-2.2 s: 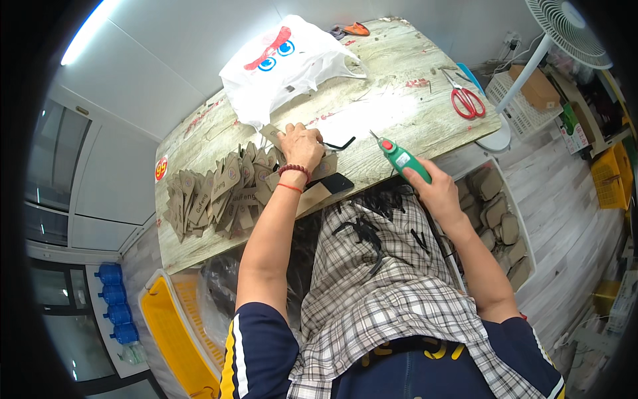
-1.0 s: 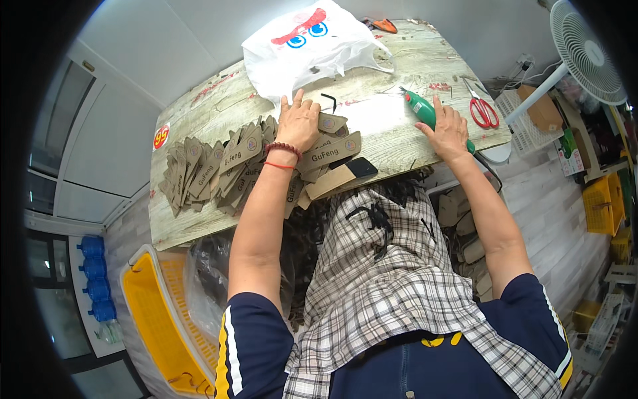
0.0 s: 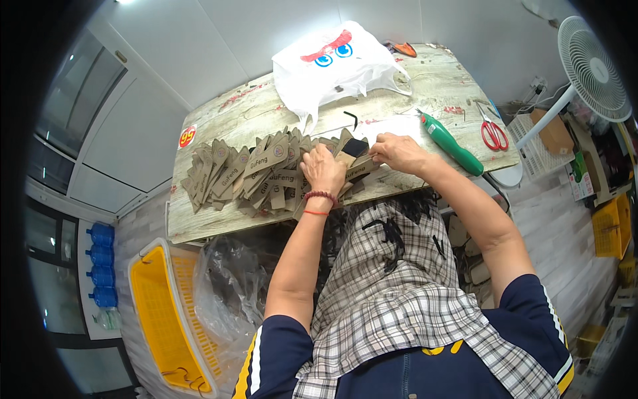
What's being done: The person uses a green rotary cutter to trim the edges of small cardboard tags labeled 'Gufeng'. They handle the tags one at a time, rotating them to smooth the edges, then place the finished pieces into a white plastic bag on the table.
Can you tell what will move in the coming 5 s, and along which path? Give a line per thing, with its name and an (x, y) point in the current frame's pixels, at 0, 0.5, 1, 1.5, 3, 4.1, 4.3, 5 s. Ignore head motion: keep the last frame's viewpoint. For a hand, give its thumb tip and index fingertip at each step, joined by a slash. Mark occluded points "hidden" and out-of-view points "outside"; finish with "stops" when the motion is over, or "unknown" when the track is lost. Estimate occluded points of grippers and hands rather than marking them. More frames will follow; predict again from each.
bunch of brown GuFeng tags: (349, 162) (356, 165) (354, 165) (357, 157) (354, 153) (355, 150) (359, 142) (360, 142)
left hand: (343, 163)/(322, 148) (356, 170)/(337, 150) (348, 155)/(343, 148) (343, 137)/(345, 136) (356, 152)/(337, 134) (348, 141)/(351, 132) (354, 138)/(353, 124) (335, 200)/(329, 186)
right hand: (377, 162)/(373, 152) (365, 171)/(379, 132) (364, 155)/(376, 127) (364, 137)/(366, 115) (372, 156)/(380, 154) (352, 138)/(356, 140) (358, 130)/(359, 132) (354, 137)/(374, 132)

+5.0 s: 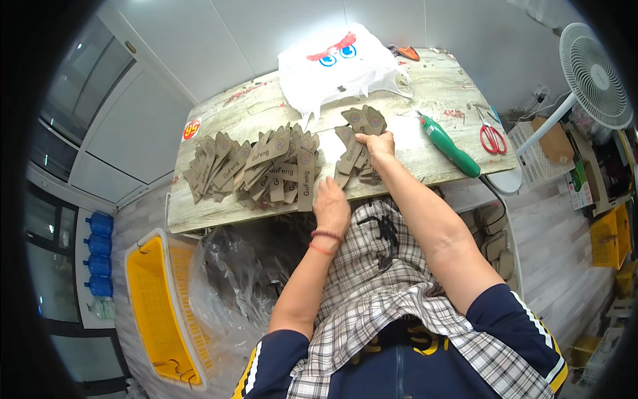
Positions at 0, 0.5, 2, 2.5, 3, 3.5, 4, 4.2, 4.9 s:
bunch of brown GuFeng tags: (361, 142) (359, 131) (372, 156) (322, 164) (320, 151) (325, 149) (325, 149) (320, 144) (326, 133)
left hand: (333, 195)/(328, 182) (359, 141)/(350, 124) (322, 152)/(324, 146) (276, 153)/(265, 145) (281, 146)/(275, 147) (298, 145)/(279, 151) (312, 149)/(278, 130) (308, 151)/(278, 132) (309, 141)/(279, 136)
right hand: (355, 136)/(375, 133) (366, 121)/(376, 134) (368, 161)/(371, 152) (321, 163)/(327, 158) (343, 138)/(342, 141) (360, 133)/(360, 136) (354, 139)/(349, 142) (339, 128)/(335, 132) (342, 110)/(340, 112)

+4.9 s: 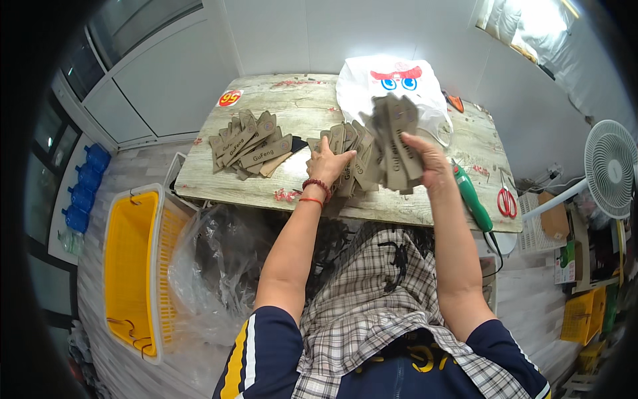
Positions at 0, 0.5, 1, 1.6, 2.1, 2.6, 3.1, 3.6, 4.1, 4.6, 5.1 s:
white plastic bag with cartoon face: (391, 92) (391, 92) (391, 92) (391, 92) (391, 92) (391, 92) (391, 92) (391, 92) (382, 60) (386, 56) (388, 55)
bunch of brown GuFeng tags: (374, 152) (347, 159) (354, 163) (368, 168) (407, 147) (412, 106) (398, 91) (384, 105) (377, 104) (378, 105) (373, 106)
left hand: (353, 153)/(323, 138) (326, 142)/(316, 148) (343, 150)/(343, 154) (363, 158)/(364, 160) (404, 147)/(403, 142) (409, 104)/(409, 100) (392, 89)/(391, 85) (377, 102)/(354, 96) (355, 75)/(363, 51) (359, 52)/(367, 36) (362, 52)/(360, 54)
right hand: (400, 137)/(396, 138) (361, 149)/(362, 152) (366, 148)/(376, 157) (373, 158)/(372, 163) (415, 150)/(413, 149) (418, 108)/(424, 102) (401, 94)/(408, 87) (387, 100)/(406, 97) (383, 104)/(408, 99) (382, 103)/(407, 96) (378, 102)/(402, 98)

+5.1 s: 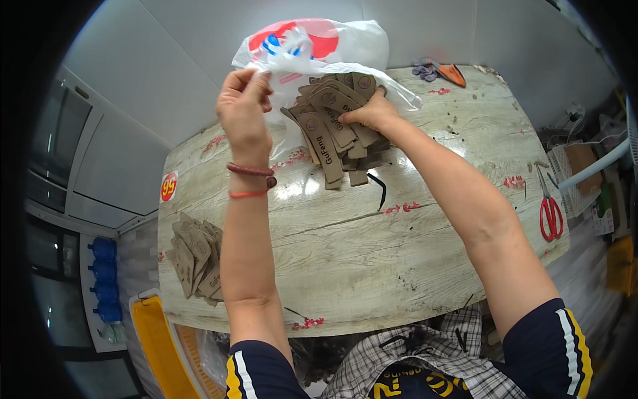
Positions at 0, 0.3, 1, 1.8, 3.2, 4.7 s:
white plastic bag with cartoon face: (311, 55) (304, 71) (295, 81) (328, 82) (290, 95) (296, 169)
bunch of brown GuFeng tags: (337, 125) (342, 128) (344, 140) (348, 145) (326, 139) (344, 221)
left hand: (263, 75)/(260, 80) (248, 128)/(246, 135) (345, 55)/(352, 52) (320, 106)/(304, 81) (292, 181)/(295, 176) (176, 252)/(168, 247)
right hand: (341, 120)/(376, 93) (341, 121)/(366, 95) (332, 124)/(363, 90) (341, 99)/(358, 88) (322, 149)/(342, 154) (258, 270)/(269, 256)

